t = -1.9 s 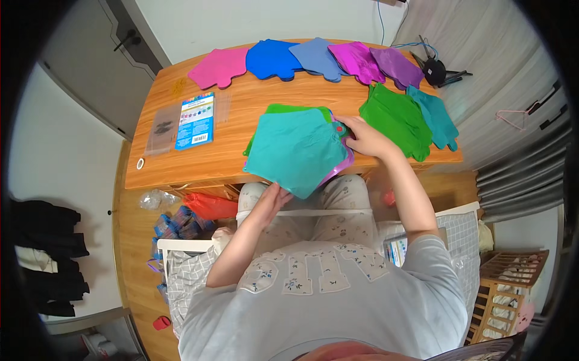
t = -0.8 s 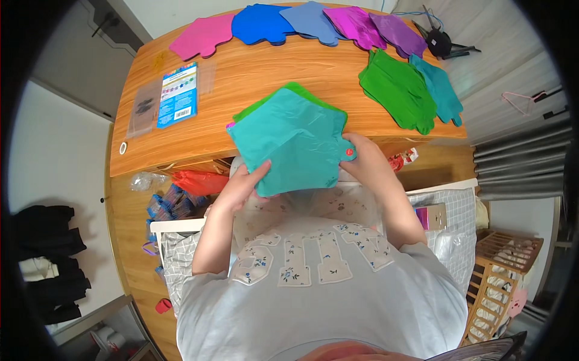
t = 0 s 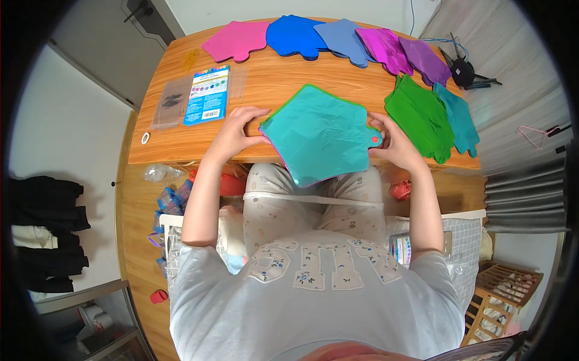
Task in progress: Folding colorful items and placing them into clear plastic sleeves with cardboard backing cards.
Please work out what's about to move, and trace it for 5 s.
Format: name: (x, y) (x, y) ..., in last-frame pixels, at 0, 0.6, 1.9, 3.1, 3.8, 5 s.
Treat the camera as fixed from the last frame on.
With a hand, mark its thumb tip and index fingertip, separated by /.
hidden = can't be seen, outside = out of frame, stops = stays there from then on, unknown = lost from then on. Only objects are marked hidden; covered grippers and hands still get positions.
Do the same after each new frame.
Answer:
stack of teal and pink foil balloons: (318, 135) (319, 138) (318, 139) (316, 148) (320, 152) (320, 130)
left hand: (268, 137)/(267, 110) (262, 139)/(263, 124) (270, 145)/(263, 132) (292, 176)/(296, 178) (295, 174)/(295, 181) (263, 122)/(267, 114)
right hand: (370, 150)/(370, 120) (370, 154)/(368, 126) (371, 152)/(368, 125) (373, 189)/(383, 167) (364, 183)/(370, 160) (372, 149)/(371, 119)

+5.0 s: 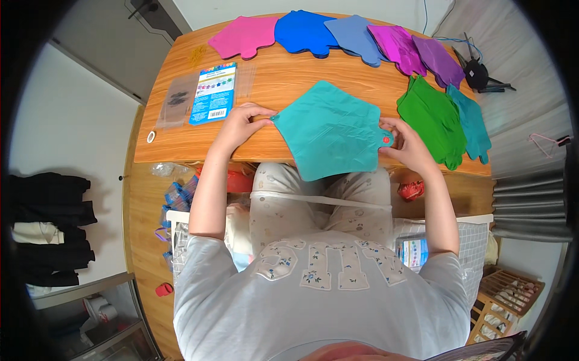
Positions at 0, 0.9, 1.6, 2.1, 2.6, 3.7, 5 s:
stack of teal and pink foil balloons: (329, 131) (329, 128) (329, 119) (332, 119) (327, 120) stops
left hand: (271, 122)/(275, 113) (294, 169)/(313, 154) (302, 134)/(301, 130) (310, 134)/(308, 117) (336, 169)/(336, 142) (337, 170)/(341, 146) (342, 177)/(334, 146)
right hand: (382, 152)/(383, 121) (370, 150)/(363, 148) (366, 137)/(361, 128) (364, 137)/(359, 132) (363, 136)/(359, 132) (373, 144)/(369, 132) (340, 140)/(331, 130)

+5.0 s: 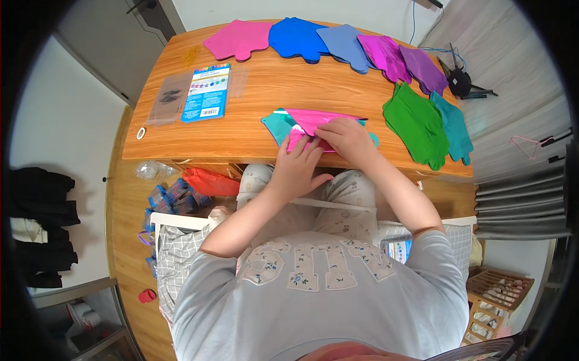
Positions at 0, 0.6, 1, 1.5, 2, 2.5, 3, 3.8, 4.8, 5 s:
stack of teal and pink foil balloons: (315, 125) (315, 130) (315, 131) (315, 132) (316, 131) (323, 128) (327, 123) (323, 133) (316, 129) (312, 130)
left hand: (330, 177)/(322, 147) (327, 181)/(319, 150) (318, 183)/(309, 154) (314, 176)/(303, 158) (309, 160)/(307, 150) (313, 137)/(317, 115) (311, 138)/(317, 115) (314, 139)/(310, 112) (294, 150)/(295, 131) (295, 165)/(300, 149)
right hand: (328, 141)/(320, 132) (326, 147)/(319, 141) (327, 149)/(319, 142) (328, 152)/(320, 145) (327, 150)/(320, 145) (326, 153)/(320, 146) (317, 136)/(314, 128) (356, 129)/(354, 117) (317, 148)/(318, 136) (316, 148)/(316, 137)

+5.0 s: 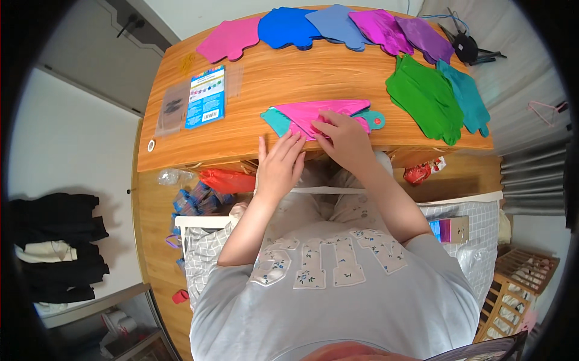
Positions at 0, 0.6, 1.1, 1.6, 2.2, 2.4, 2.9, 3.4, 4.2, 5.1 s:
stack of teal and pink foil balloons: (313, 117) (313, 115) (313, 116) (312, 118) (311, 120) (315, 114) (323, 110) (317, 119) (315, 120) (323, 116)
left hand: (301, 155)/(304, 138) (301, 156)/(305, 139) (304, 156)/(305, 139) (312, 161)/(309, 138) (312, 161)/(306, 138) (311, 160)/(307, 139) (310, 159)/(306, 138) (309, 159)/(305, 140) (308, 160)/(306, 138) (317, 127)/(315, 103)
right hand: (320, 135)/(318, 124) (315, 138)/(315, 131) (319, 139)/(318, 133) (324, 140)/(318, 131) (313, 130)/(297, 99) (319, 98)/(305, 74) (316, 70)/(312, 70) (335, 139)/(322, 127) (330, 139)/(325, 134) (328, 141)/(325, 137)

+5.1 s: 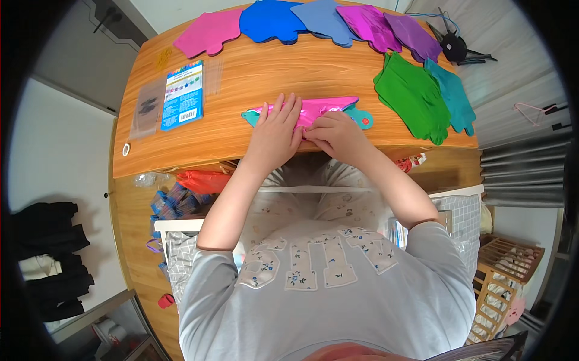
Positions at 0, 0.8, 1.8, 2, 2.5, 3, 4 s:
stack of teal and pink foil balloons: (308, 115) (310, 117) (308, 118) (309, 116) (307, 125) (304, 147) (310, 149)
left hand: (301, 126)/(299, 100) (300, 128)/(296, 100) (302, 131)/(295, 100) (300, 129)/(293, 98) (303, 148)/(291, 111) (270, 150)/(293, 135) (289, 165)/(308, 149)
right hand: (313, 140)/(310, 136) (330, 108)/(328, 101) (350, 97)/(348, 93) (351, 99)/(349, 88) (313, 154)/(310, 138) (327, 163)/(320, 156) (331, 160)/(328, 154)

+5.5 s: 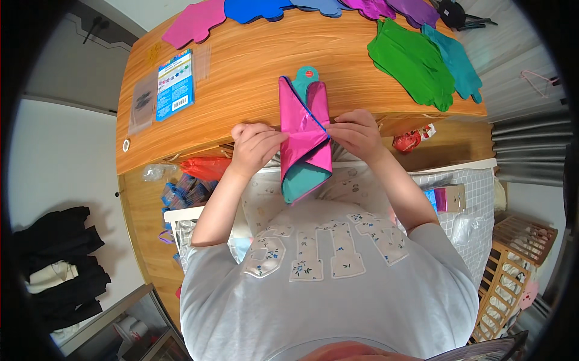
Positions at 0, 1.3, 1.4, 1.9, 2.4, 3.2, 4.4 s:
stack of teal and pink foil balloons: (305, 134) (305, 138) (306, 138) (303, 116) (304, 112) (287, 128) (304, 133)
left hand: (279, 144)/(287, 134) (282, 150)/(288, 139) (281, 151)/(289, 141) (288, 148)/(286, 141) (287, 142)/(284, 133) (265, 129)/(283, 124) (278, 134)/(297, 129)
right hand: (332, 134)/(330, 132) (327, 144)/(319, 134) (327, 144)/(319, 134) (323, 143)/(320, 137) (324, 137)/(323, 138) (314, 151)/(316, 146) (324, 120)/(322, 119)

